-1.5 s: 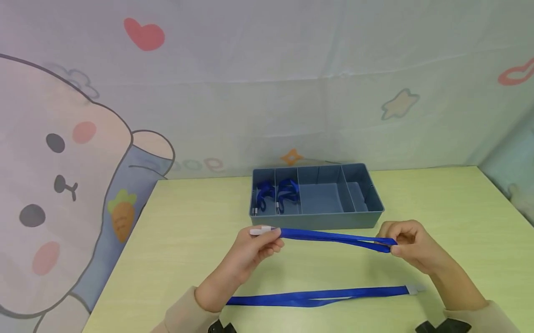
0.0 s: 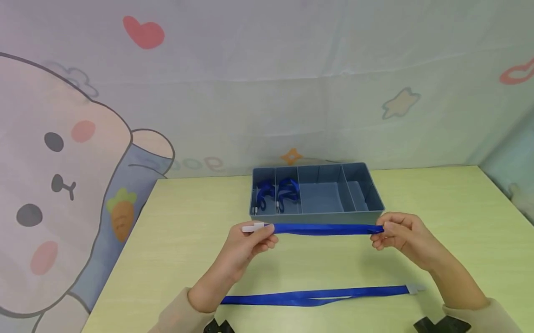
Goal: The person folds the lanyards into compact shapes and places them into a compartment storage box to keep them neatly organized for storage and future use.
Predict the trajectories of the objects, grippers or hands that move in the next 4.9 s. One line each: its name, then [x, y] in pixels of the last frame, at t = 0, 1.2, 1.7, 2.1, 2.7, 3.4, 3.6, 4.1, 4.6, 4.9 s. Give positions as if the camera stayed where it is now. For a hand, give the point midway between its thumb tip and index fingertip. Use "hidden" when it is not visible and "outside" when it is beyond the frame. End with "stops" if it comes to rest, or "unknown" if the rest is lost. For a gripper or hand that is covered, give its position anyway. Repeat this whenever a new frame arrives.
blue lanyard with white clip: [320, 228] [319, 231] [323, 226] [323, 232] [322, 229] [325, 225] [324, 226] [319, 228] [330, 232] [334, 236]
left hand: [272, 228] [278, 231] [284, 228] [299, 228] [318, 231] [320, 231] [320, 231] [318, 228] [311, 228] [314, 236]
right hand: [370, 226] [362, 224] [359, 221] [339, 225] [320, 229] [319, 228] [319, 226] [316, 227] [335, 230] [343, 230]

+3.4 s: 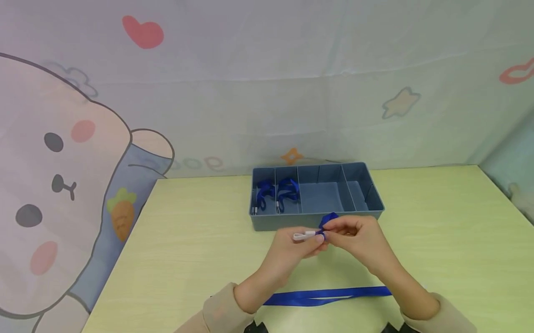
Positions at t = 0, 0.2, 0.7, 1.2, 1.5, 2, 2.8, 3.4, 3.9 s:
blue lanyard with white clip: [324, 226] [323, 226] [318, 228] [329, 232] [333, 237] [331, 247] [331, 241] [328, 237] [326, 235]
left hand: [319, 232] [319, 231] [317, 229] [310, 228] [313, 236] [311, 243] [309, 237] stops
right hand: [318, 228] [318, 226] [315, 227] [333, 231] [341, 231] [345, 246] [347, 247] [343, 234] [337, 229]

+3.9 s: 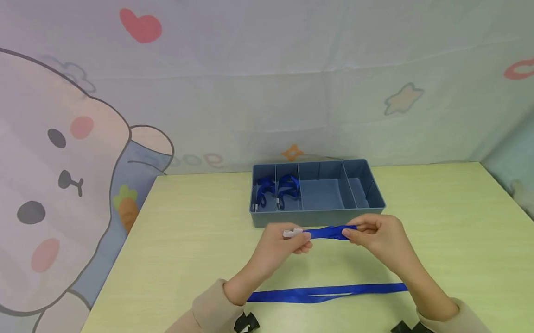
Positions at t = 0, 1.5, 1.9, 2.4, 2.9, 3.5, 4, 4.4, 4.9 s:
blue lanyard with white clip: [326, 232] [335, 227] [329, 219] [325, 220] [327, 218] [330, 220] [336, 223] stops
left hand: [307, 233] [328, 235] [323, 222] [323, 223] [327, 223] [325, 222] [326, 225] [324, 227] [325, 230]
right hand: [337, 227] [333, 217] [331, 215] [324, 219] [324, 221] [329, 220] [328, 218] [326, 220] [330, 223]

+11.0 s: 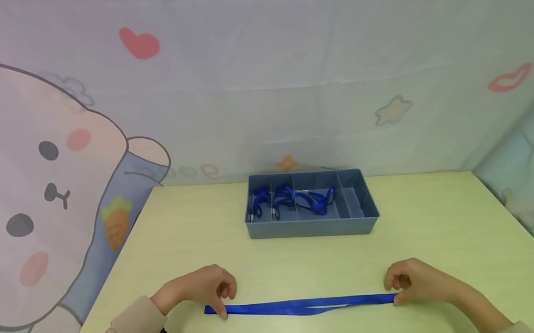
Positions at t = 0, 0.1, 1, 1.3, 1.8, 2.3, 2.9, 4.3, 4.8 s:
blue lanyard with white clip: [315, 306] [315, 306] [306, 295] [316, 291] [325, 292] [314, 283] [309, 263] [338, 239] [331, 228]
left hand: [229, 298] [228, 298] [272, 264] [335, 254] [351, 263] [339, 268] [291, 267] [236, 238] [228, 221]
right hand: [383, 288] [382, 290] [371, 268] [353, 261] [350, 257] [362, 252] [388, 243] [425, 231] [422, 228]

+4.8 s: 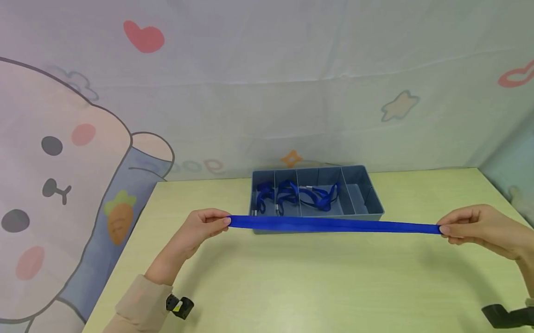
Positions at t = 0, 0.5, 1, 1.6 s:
blue lanyard with white clip: [335, 225] [327, 221] [326, 235] [321, 242]
left hand: [231, 217] [229, 202] [246, 198] [268, 201]
right hand: [427, 226] [416, 222] [395, 218] [369, 213]

